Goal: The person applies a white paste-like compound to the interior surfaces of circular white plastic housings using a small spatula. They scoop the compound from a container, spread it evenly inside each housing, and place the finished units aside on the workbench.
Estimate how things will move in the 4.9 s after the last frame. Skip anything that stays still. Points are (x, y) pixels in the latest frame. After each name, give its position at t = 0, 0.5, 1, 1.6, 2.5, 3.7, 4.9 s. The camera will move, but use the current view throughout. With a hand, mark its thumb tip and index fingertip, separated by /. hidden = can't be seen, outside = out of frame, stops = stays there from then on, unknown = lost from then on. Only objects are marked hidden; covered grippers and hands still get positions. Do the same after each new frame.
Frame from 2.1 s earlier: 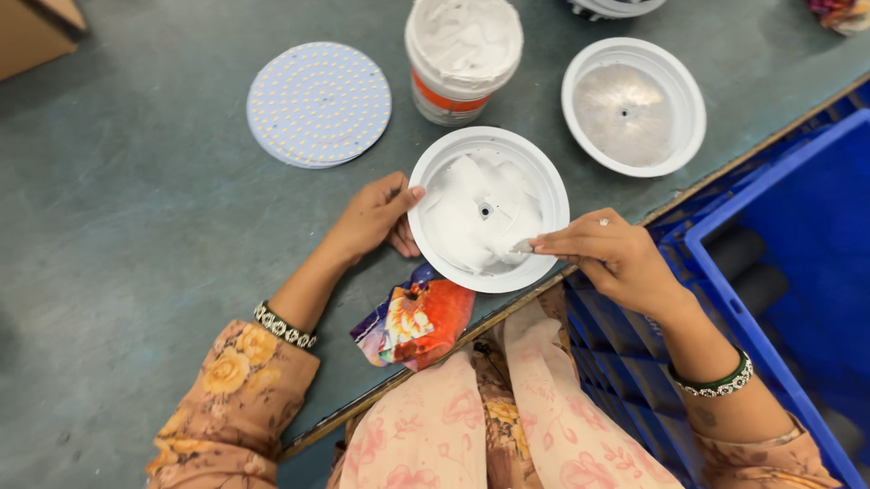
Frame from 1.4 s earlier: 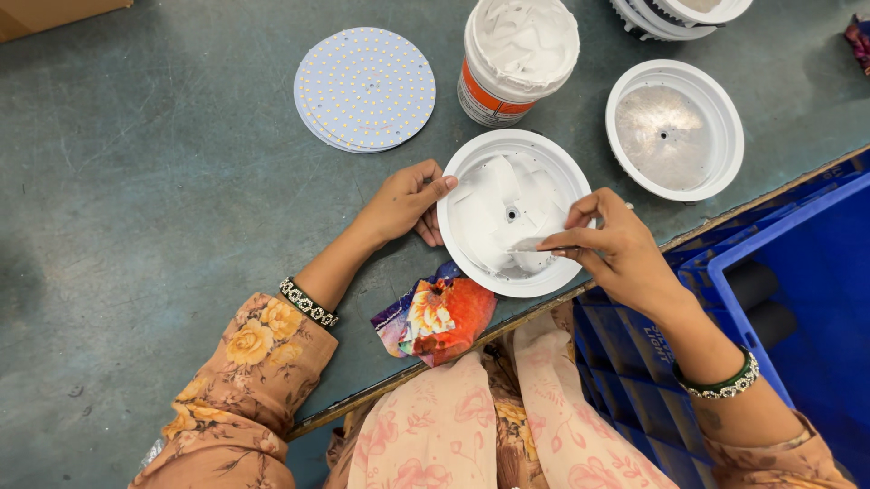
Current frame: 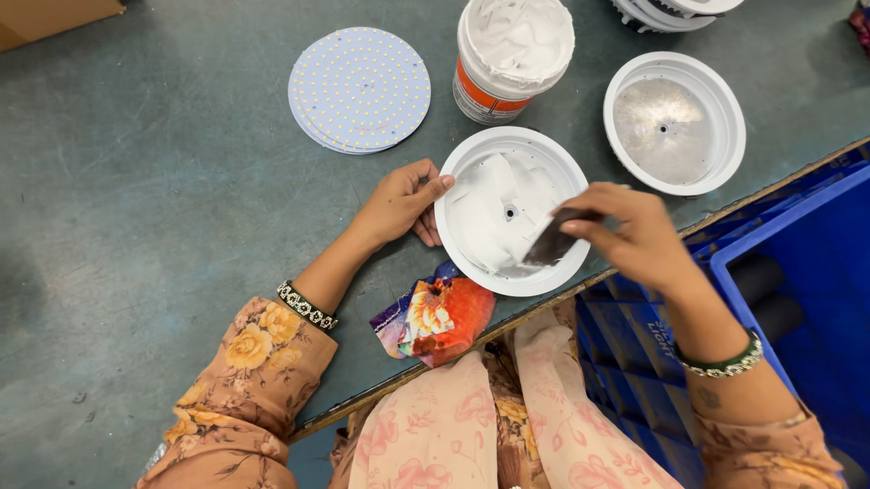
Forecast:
flat metal scraper: (557, 236) (517, 246) (534, 236) (527, 245) (553, 237) (555, 243) (515, 249)
right hand: (569, 228)/(561, 213) (526, 227)/(527, 209) (544, 219)/(543, 205) (536, 225)/(534, 209) (548, 228)/(540, 214) (547, 236)/(542, 216) (530, 223)/(532, 206)

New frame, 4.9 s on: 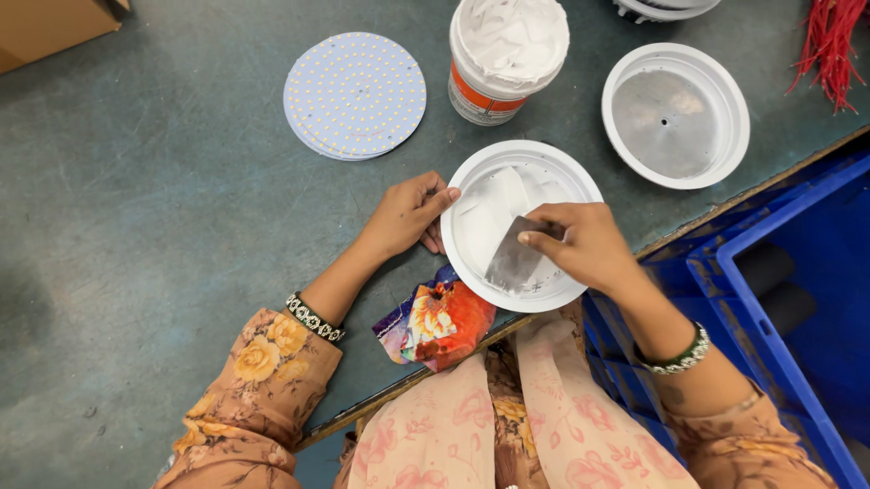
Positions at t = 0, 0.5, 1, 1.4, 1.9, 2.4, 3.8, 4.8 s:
flat metal scraper: (518, 253) (571, 203) (604, 243) (603, 236) (619, 228) (595, 241) outside (512, 8)
round LED board with plain metal back: (355, 94) (355, 94) (355, 94) (355, 94) (363, 90) (312, 53) (376, 130) (376, 134)
left hand: (455, 190)/(448, 206) (454, 189)/(447, 206) (458, 192)/(450, 208) (417, 161)/(425, 175) (446, 143)/(399, 71) (279, 77)/(285, 60) (283, 128)/(338, 112) (291, 121)/(340, 106)
right hand: (532, 226)/(534, 209) (582, 191)/(580, 178) (647, 259)/(623, 221) (630, 273)/(605, 222) (637, 237)/(623, 216) (621, 242)/(615, 229) (672, 9)/outside (536, 25)/(512, 20)

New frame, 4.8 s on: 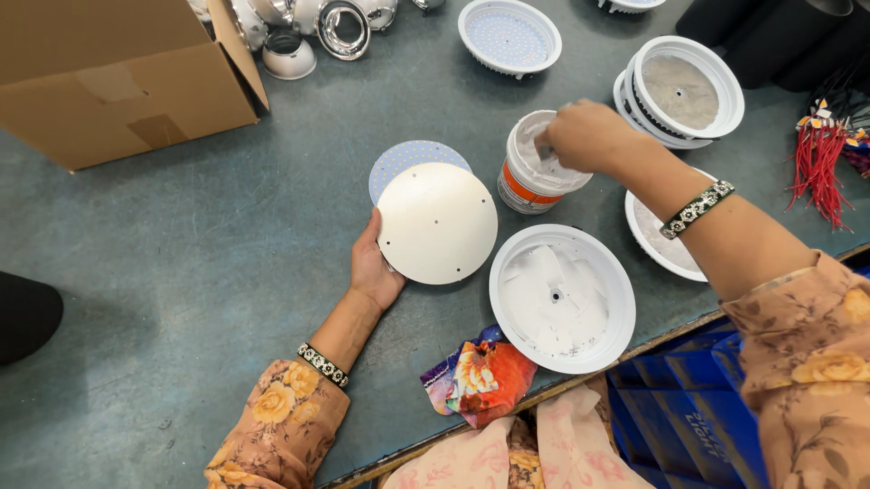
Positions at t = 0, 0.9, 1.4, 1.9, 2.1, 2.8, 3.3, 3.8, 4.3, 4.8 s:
flat metal scraper: (546, 144) (590, 123) (519, 187) (499, 241) (511, 263) (570, 124) (563, 244) (523, 239) (517, 253) (510, 270)
round LED board with plain metal back: (436, 223) (445, 226) (475, 255) (460, 260) (448, 245) (445, 240) (476, 261) (493, 280) (487, 279) (479, 277)
left hand: (374, 208)/(411, 200) (385, 213)/(424, 206) (411, 227)/(453, 224) (402, 230)/(435, 229) (389, 226)/(421, 218) (388, 222)/(420, 213) (417, 240)/(456, 234) (440, 261)/(479, 259) (430, 248)/(481, 247) (425, 247)/(474, 244)
right hand: (565, 156)/(546, 152) (597, 130)/(588, 115) (540, 197)/(527, 181) (533, 266)/(501, 253) (554, 273)/(523, 264) (564, 131)/(559, 119) (586, 263)/(571, 239) (557, 263)/(532, 250) (552, 271)/(526, 263) (532, 296)/(517, 280)

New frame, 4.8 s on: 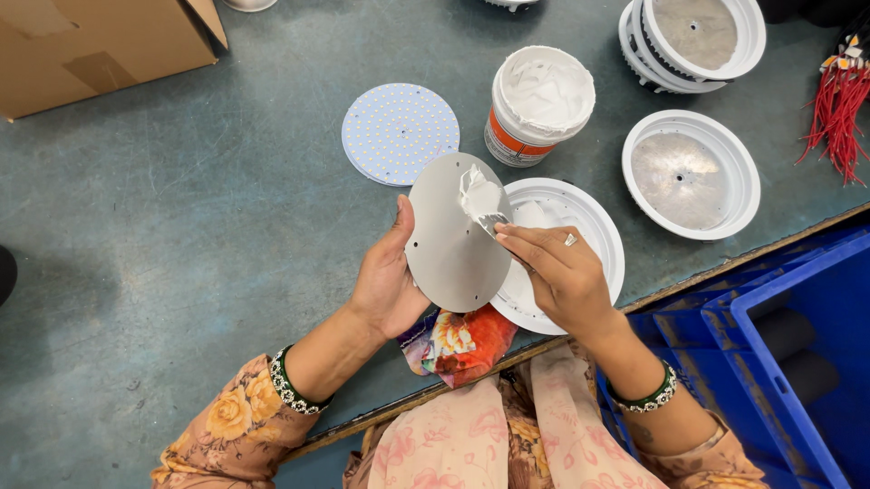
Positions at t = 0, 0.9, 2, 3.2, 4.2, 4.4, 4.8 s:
flat metal scraper: (495, 224) (493, 258) (517, 221) (516, 225) (499, 203) (501, 217) (498, 270)
round LED board with plain metal back: (461, 232) (447, 227) (441, 218) (444, 218) (457, 223) (457, 221) (447, 221)
left hand: (401, 199)/(457, 195) (375, 190)/(435, 181) (359, 183)/(421, 171) (373, 189)/(434, 174) (393, 197)/(451, 184) (391, 197)/(451, 184) (379, 192)/(439, 181)
right hand: (519, 252)/(503, 235) (527, 271)/(501, 275) (540, 252)/(518, 240) (543, 243)/(524, 228) (527, 218)/(510, 205) (522, 225)/(506, 212) (536, 289)/(505, 276)

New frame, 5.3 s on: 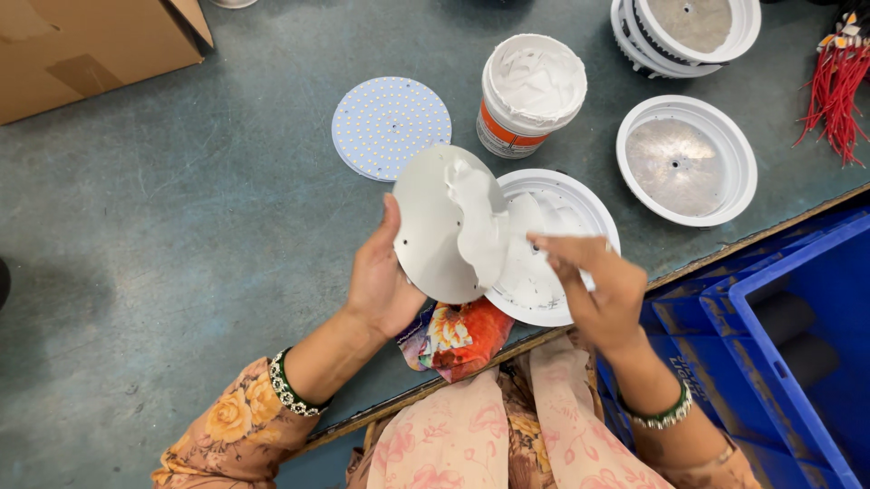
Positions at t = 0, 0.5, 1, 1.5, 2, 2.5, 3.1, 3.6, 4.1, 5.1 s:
flat metal scraper: (530, 240) (514, 196) (555, 213) (504, 206) (511, 193) (594, 132) (565, 60) (553, 89) (620, 76) (491, 180)
round LED board with plain metal back: (451, 223) (470, 233) (454, 226) (459, 227) (464, 229) (454, 231) (449, 225) (452, 227) (451, 225) (460, 227)
left hand: (387, 196)/(449, 187) (413, 212)/(465, 203) (380, 195)/(442, 185) (391, 198)/(451, 187) (397, 197)/(458, 188) (392, 199)/(444, 188) (385, 194)/(440, 183) (389, 194)/(442, 183) (388, 192)/(446, 181) (393, 193)/(449, 183)
right hand: (553, 253)/(543, 237) (535, 219)/(525, 200) (587, 231)/(571, 214) (549, 222)/(519, 210) (559, 217)/(530, 202) (605, 135)/(601, 121) (570, 62)/(558, 51) (563, 85)/(552, 73) (619, 74)/(619, 62) (526, 190)/(502, 188)

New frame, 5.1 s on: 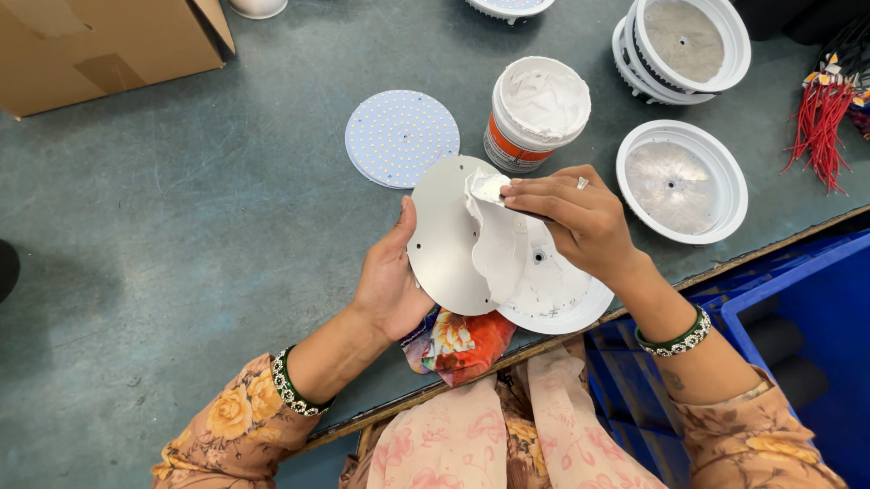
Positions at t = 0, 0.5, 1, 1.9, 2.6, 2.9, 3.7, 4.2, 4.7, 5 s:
flat metal scraper: (499, 192) (500, 209) (494, 280) (512, 255) (473, 212) (472, 195) (488, 164) (521, 173) (489, 173) (489, 184)
round LED board with plain metal back: (468, 235) (463, 236) (459, 232) (470, 238) (452, 211) (459, 218) (461, 223) (458, 222) (466, 226) (464, 228)
left hand: (404, 200)/(458, 193) (404, 200)/(456, 192) (400, 198)/(456, 190) (419, 212)/(471, 207) (392, 196)/(447, 182) (400, 199)/(457, 189) (409, 205)/(461, 193) (401, 202)/(457, 190) (401, 200)/(456, 190) (396, 194)/(458, 188)
right hand: (532, 203)/(510, 199) (532, 228)/(513, 216) (534, 290)/(509, 276) (544, 272)/(526, 255) (515, 235)/(484, 218) (499, 216)/(482, 201) (501, 183)/(489, 160) (534, 185)/(523, 163) (525, 183)/(508, 180) (525, 202)/(502, 203)

